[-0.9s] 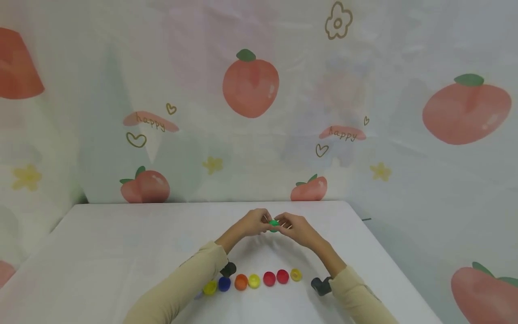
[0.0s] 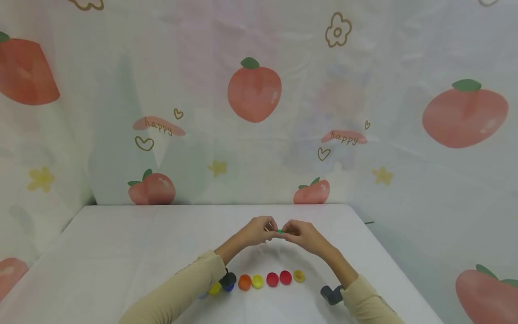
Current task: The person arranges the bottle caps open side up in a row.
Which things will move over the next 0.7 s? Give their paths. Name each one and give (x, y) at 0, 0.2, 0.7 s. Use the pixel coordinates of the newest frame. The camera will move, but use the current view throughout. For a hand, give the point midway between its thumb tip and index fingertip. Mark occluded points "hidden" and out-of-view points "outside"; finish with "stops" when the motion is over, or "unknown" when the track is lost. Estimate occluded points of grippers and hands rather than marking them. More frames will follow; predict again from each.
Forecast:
green bottle cap: (280, 233) (281, 236) (290, 246)
left hand: (287, 234) (289, 236) (295, 244)
right hand: (290, 236) (292, 238) (298, 246)

